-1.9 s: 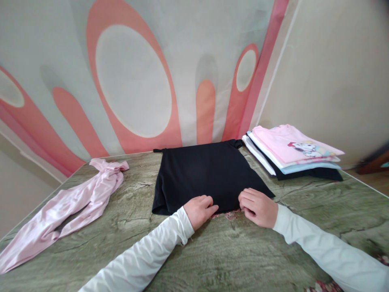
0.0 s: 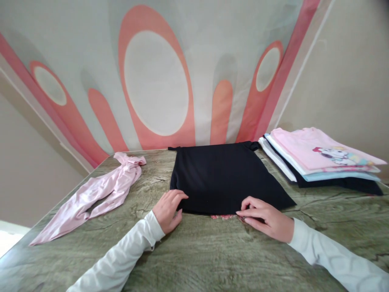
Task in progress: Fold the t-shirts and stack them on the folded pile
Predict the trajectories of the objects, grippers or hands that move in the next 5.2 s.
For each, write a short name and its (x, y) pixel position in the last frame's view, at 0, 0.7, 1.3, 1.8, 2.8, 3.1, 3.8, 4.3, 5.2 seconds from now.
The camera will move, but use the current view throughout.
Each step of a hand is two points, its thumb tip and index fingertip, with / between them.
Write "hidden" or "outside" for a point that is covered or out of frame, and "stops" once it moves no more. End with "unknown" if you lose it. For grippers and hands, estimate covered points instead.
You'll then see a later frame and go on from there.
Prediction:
black t-shirt: (222, 178) (224, 178) (220, 179) (219, 179) (219, 178) (218, 178) (216, 178) (214, 182) (213, 194)
left hand: (181, 210)/(190, 200) (171, 201)/(175, 200) (155, 212)/(158, 214) (160, 215)/(165, 210) (211, 218)/(212, 217) (211, 219)/(212, 218) (215, 222)/(220, 214) (215, 231)/(219, 221) (206, 239)/(205, 206)
right hand: (249, 220)/(238, 216) (248, 220)/(238, 217) (250, 221)/(239, 218) (250, 222)/(240, 219) (234, 217)/(229, 214) (235, 215)/(232, 217) (239, 208)/(235, 210) (250, 215)/(249, 211) (273, 249)/(258, 237)

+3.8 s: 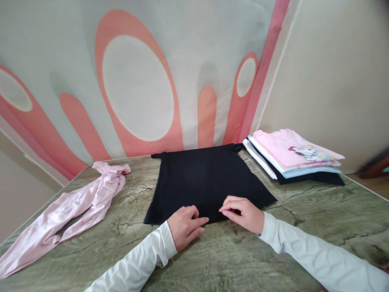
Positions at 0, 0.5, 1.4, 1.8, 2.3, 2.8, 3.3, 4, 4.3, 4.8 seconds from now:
black t-shirt: (205, 182) (203, 186) (203, 199) (207, 199) stops
left hand: (203, 230)/(209, 220) (204, 239)/(208, 227) (195, 248)/(194, 213) (199, 210)/(198, 190) (190, 217)/(187, 195) (201, 194)/(198, 177) (215, 177)/(211, 167) (215, 177)/(210, 167) (215, 177)/(210, 166) (210, 176)/(205, 165)
right hand: (226, 212)/(223, 214) (238, 217)/(236, 213) (260, 249)/(246, 239) (243, 197)/(235, 185) (257, 217)/(249, 196) (232, 185)/(227, 175) (236, 175)/(238, 166) (209, 163)/(208, 158) (215, 153)/(217, 149) (208, 156)/(210, 151)

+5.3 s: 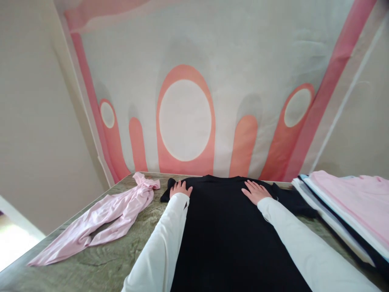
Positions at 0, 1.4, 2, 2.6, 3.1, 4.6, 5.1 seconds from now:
black t-shirt: (224, 232) (226, 227) (227, 227) (230, 227) (230, 227) (236, 230) (237, 232)
left hand: (192, 187)/(185, 182) (199, 173)/(199, 174) (219, 184)/(217, 181) (218, 182)/(211, 175) (225, 185)/(227, 183) (260, 209)/(258, 193) (236, 175)/(240, 180)
right hand: (243, 189)/(246, 182) (244, 188)/(246, 182) (244, 188)/(246, 182) (248, 185)/(252, 181) (244, 188)/(243, 182) (283, 189)/(285, 185) (243, 192)/(243, 180)

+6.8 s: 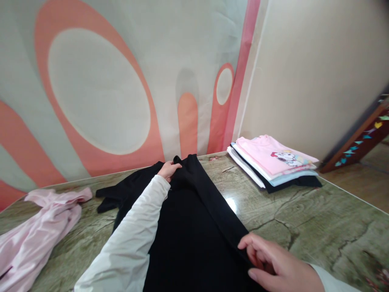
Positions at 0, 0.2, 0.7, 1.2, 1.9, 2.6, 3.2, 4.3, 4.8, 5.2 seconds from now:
black t-shirt: (182, 221) (182, 222) (183, 222) (186, 220) (183, 208) (185, 211) (183, 212) stops
left hand: (183, 167)/(181, 164) (180, 169)/(179, 165) (179, 169)/(180, 162) (176, 173)/(172, 174) (174, 174)/(172, 177) (172, 173)/(170, 174) (174, 178)/(171, 171) (187, 176)/(185, 168) unknown
right hand: (255, 276)/(241, 254) (252, 275)/(240, 258) (250, 279)/(241, 270) (222, 207)/(218, 206) (194, 159)/(191, 153) (197, 156)/(197, 154) (199, 160)/(199, 155) (197, 179)/(192, 171) (211, 199)/(204, 184) unknown

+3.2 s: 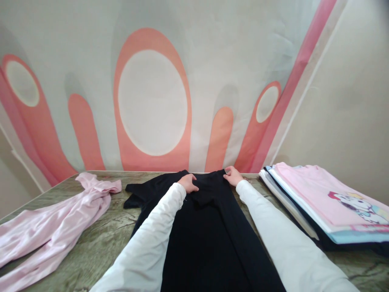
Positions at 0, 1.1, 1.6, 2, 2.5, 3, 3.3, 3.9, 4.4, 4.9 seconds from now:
black t-shirt: (201, 230) (201, 234) (201, 234) (201, 234) (201, 238) stops
left hand: (198, 190)/(196, 181) (213, 192)/(211, 182) unknown
right hand: (225, 176)/(226, 171) (224, 198)/(219, 187) (242, 229)/(234, 208) unknown

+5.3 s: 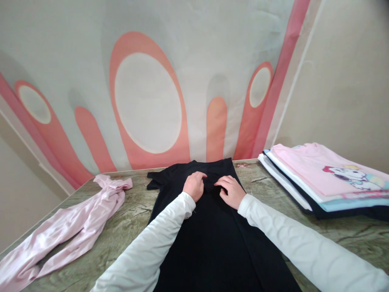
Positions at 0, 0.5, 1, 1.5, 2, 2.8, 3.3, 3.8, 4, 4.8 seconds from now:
black t-shirt: (207, 222) (207, 222) (207, 222) (207, 221) (204, 218) (204, 214) (204, 213) (203, 214) (204, 232) (204, 232)
right hand: (223, 190)/(216, 187) (217, 194)/(213, 191) (213, 195)/(216, 194) (213, 193)/(216, 194) (218, 181)/(213, 179) (234, 160)/(227, 156) (230, 157)/(229, 159) (230, 159)/(229, 154) (225, 174)/(223, 165) (264, 234)/(257, 211)

